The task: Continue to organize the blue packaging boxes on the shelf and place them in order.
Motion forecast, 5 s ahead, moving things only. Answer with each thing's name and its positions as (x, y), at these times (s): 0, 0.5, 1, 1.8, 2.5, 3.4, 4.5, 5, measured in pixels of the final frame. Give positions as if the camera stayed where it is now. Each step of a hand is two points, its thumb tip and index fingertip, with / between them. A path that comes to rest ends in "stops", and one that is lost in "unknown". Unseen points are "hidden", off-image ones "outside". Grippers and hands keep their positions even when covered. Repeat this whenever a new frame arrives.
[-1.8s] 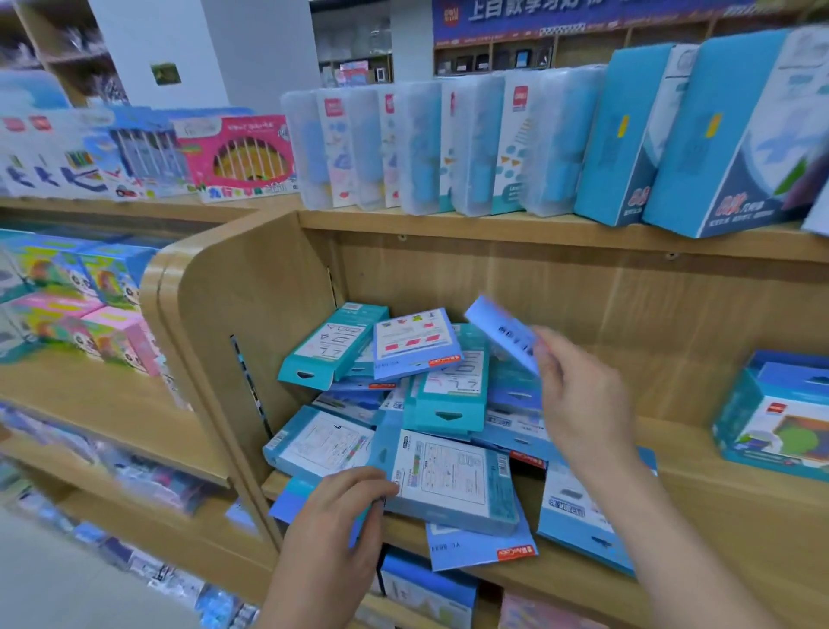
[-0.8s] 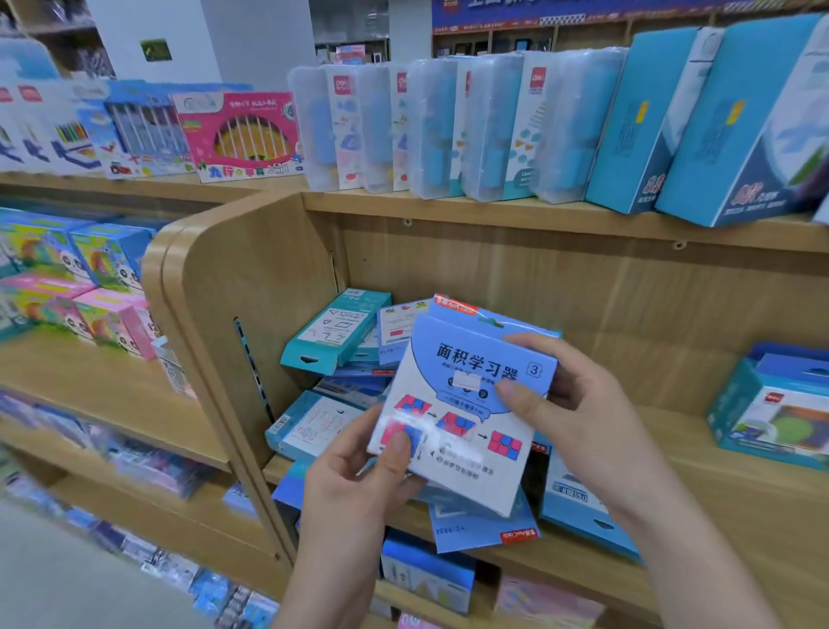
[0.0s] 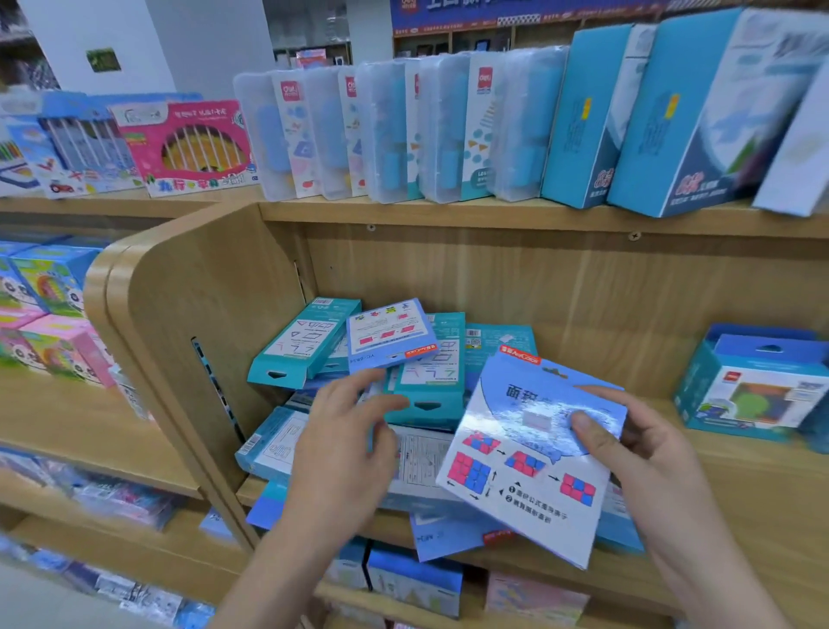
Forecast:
blue and white area-learning box: (531, 454) (553, 451) (531, 442) (597, 425) (673, 352) (649, 363) (664, 329) (664, 329)
blue and white area-learning box: (390, 335) (369, 275) (365, 322) (435, 344) (550, 330) (714, 342) (669, 373) (676, 374)
left hand: (381, 418)/(407, 397) (313, 280)/(329, 264) (329, 290)/(325, 275) (408, 361)/(400, 305) (486, 367)/(492, 301) (629, 380)/(646, 324) (614, 380)/(645, 347) (638, 374)/(654, 340)
right hand: (572, 413)/(562, 394) (628, 455)/(587, 392) (597, 443)/(565, 385) (634, 413)/(691, 373) (699, 348)/(726, 283) (711, 386)/(686, 356) (807, 390)/(813, 332) (779, 386)/(802, 330)

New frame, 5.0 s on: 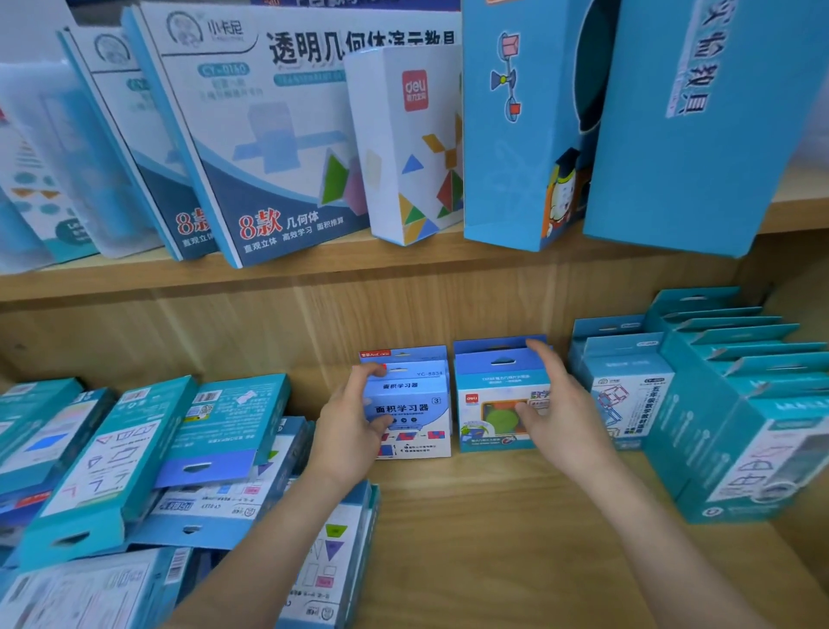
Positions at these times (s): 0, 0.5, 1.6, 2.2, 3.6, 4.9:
blue box with colorful geometric shapes: (330, 560) (330, 560) (330, 560) (291, 560) (355, 593) (529, 567)
teal and white drawing-ruler box: hidden hidden hidden outside outside (382, 577)
left hand: (387, 413)/(386, 377) (401, 429)/(392, 378) (191, 534)/(215, 533) outside (301, 611)/(311, 551) (380, 485)/(388, 493)
right hand: (514, 401)/(525, 338) (536, 400)/(522, 336) (379, 467)/(362, 420) (288, 603)/(269, 571) (405, 541)/(411, 518) (582, 522)/(578, 502)

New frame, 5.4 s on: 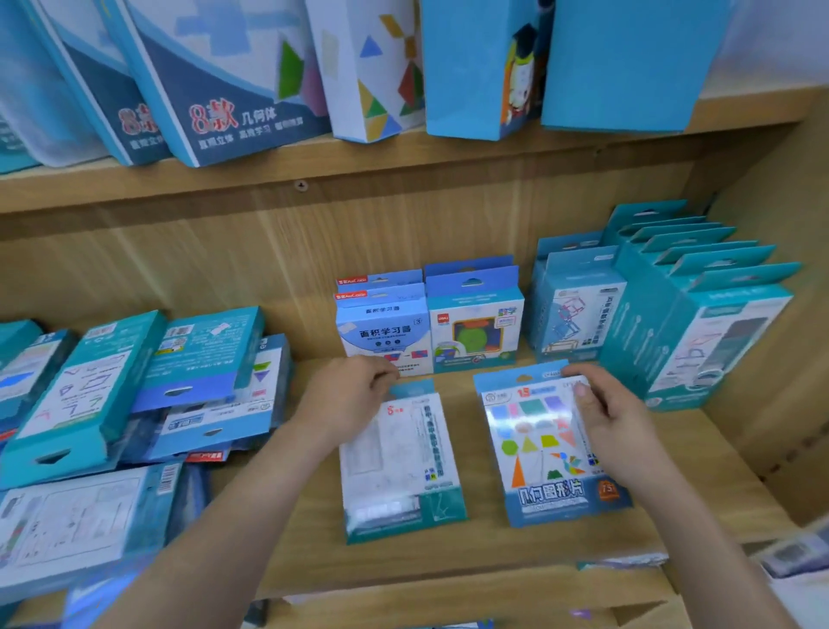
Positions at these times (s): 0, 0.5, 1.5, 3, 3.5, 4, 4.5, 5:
blue box with colorful geometric shapes: (551, 444) (491, 450) (471, 459) stops
teal and white drawing-ruler box: (399, 460) (386, 486) stops
blue box with colorful geometric shapes: (220, 415) (220, 415) (146, 382) (307, 358) (291, 361) (398, 375) (377, 468) (378, 461)
teal Deli math box with window: (201, 358) (201, 358) (201, 358) (179, 333) (95, 333) (177, 319) (259, 303) (429, 313)
left hand: (392, 375)/(397, 383) (268, 465)/(259, 393) (81, 376)/(125, 355) (115, 325)/(135, 321) outside/(12, 319) (98, 288)/(94, 313) (205, 253)/(198, 270) (405, 259)/(377, 279)
right hand: (576, 382)/(561, 375) (516, 392)/(503, 377) (182, 386)/(174, 304) (300, 395)/(323, 374) (252, 397)/(311, 369) (332, 464)/(440, 408) (391, 473)/(417, 471) (484, 413)/(508, 361)

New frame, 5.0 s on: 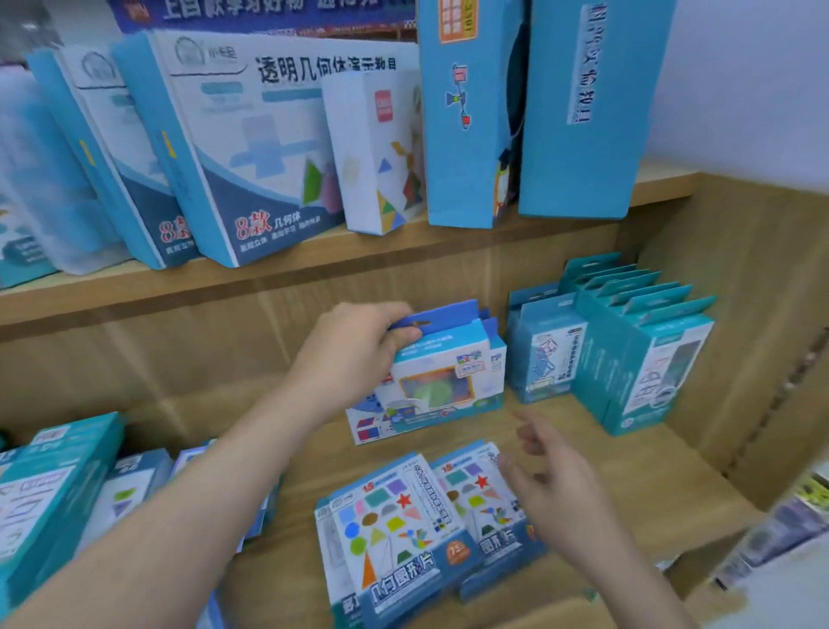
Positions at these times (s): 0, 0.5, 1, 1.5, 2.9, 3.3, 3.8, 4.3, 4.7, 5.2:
teal Deli math box with window: (438, 370) (473, 385) (469, 388) (467, 388) (482, 384) stops
blue and white area-learning box: (194, 464) (194, 464) (194, 464) (194, 464) (221, 487) (225, 403) outside outside stops
teal box with blue and yellow quadrilaterals: hidden (267, 467) (267, 467) (267, 467) (267, 467) (267, 467) (267, 467) (267, 467) (232, 468) (194, 445)
left hand: (415, 325)/(396, 346) (446, 360)/(445, 338) (444, 389)/(427, 383) (443, 385)/(425, 374) (103, 606)/(120, 575) (51, 607)/(82, 566) outside outside (29, 569)/(55, 562) (96, 469)/(97, 422)
right hand: (498, 455)/(510, 404) (513, 410)/(528, 359) (492, 352)/(490, 361) (495, 357)/(500, 339) (251, 526)/(180, 493) (221, 403)/(188, 397) outside (201, 460)/(234, 420) (200, 465)/(224, 434) (237, 400)/(201, 439)

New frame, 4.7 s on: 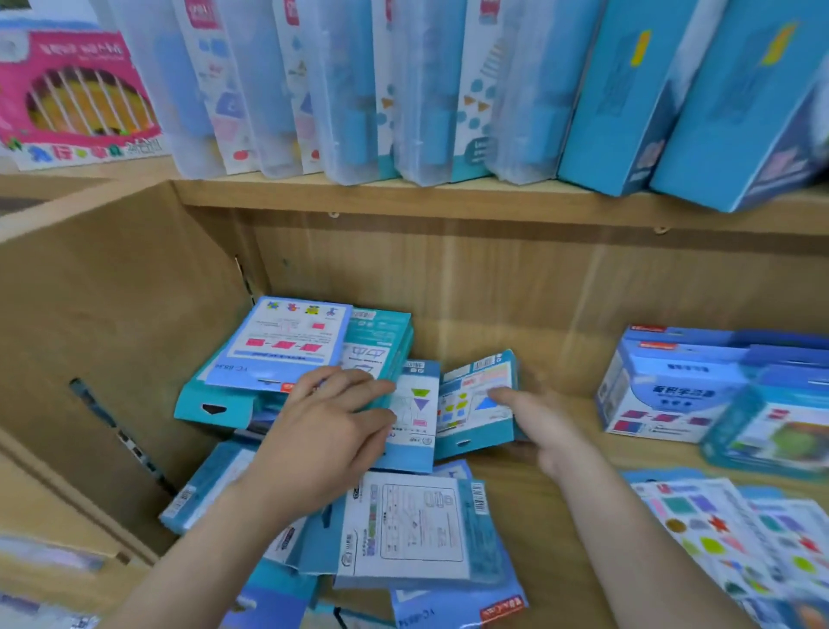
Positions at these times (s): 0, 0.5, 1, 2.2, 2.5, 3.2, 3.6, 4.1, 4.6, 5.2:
blue box with colorful geometric shapes: (706, 538) (706, 538) (706, 538) (706, 538) (706, 538) (689, 543) (717, 525) (640, 471) (536, 402) (483, 306)
teal box with blue and yellow quadrilaterals: (475, 402) (525, 378) (515, 389) (567, 364) (567, 363) (571, 358) stops
left hand: (388, 431)/(390, 431) (540, 379)/(519, 332) (514, 366)/(508, 341) (552, 356)/(555, 320) (539, 359)/(552, 318) (685, 532)/(640, 500) (689, 484)/(664, 461) (596, 461)/(613, 417) (505, 408)/(525, 377) (445, 309)/(454, 275)
right hand: (488, 394)/(501, 372) (620, 354)/(559, 378) (605, 395)/(594, 409) (675, 408)/(676, 346) (662, 417)/(673, 352) (676, 608)/(769, 519) (705, 613)/outside (676, 512)/(695, 470) (604, 461)/(604, 406) (555, 395)/(523, 335)

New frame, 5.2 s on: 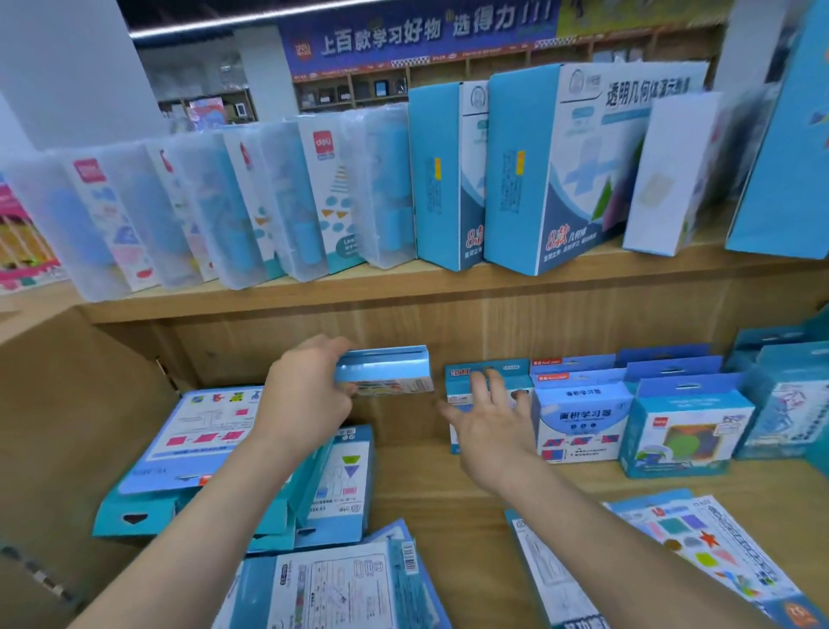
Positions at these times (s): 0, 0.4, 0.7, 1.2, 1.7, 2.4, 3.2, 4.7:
blue box with colorful geometric shapes: (712, 551) (712, 551) (712, 551) (712, 551) (712, 551) (699, 564) (693, 539) (428, 421)
blue box with colorful geometric shapes: (385, 371) (393, 372) (401, 386) (414, 409) (421, 408) (410, 411) (410, 411) hidden
left hand: (350, 381)/(355, 348) (363, 376)/(364, 342) (372, 383)/(376, 358) (378, 413)/(387, 367) (420, 407)/(413, 369) outside/(623, 545) (699, 570)/(664, 526) (368, 479)/(388, 462)
right hand: (473, 439)/(438, 387) (486, 443)/(443, 388) (497, 430)/(448, 403) (502, 429)/(471, 407) (579, 434)/(567, 395) (682, 610)/(739, 527) outside/(703, 515) (448, 424)/(459, 408)

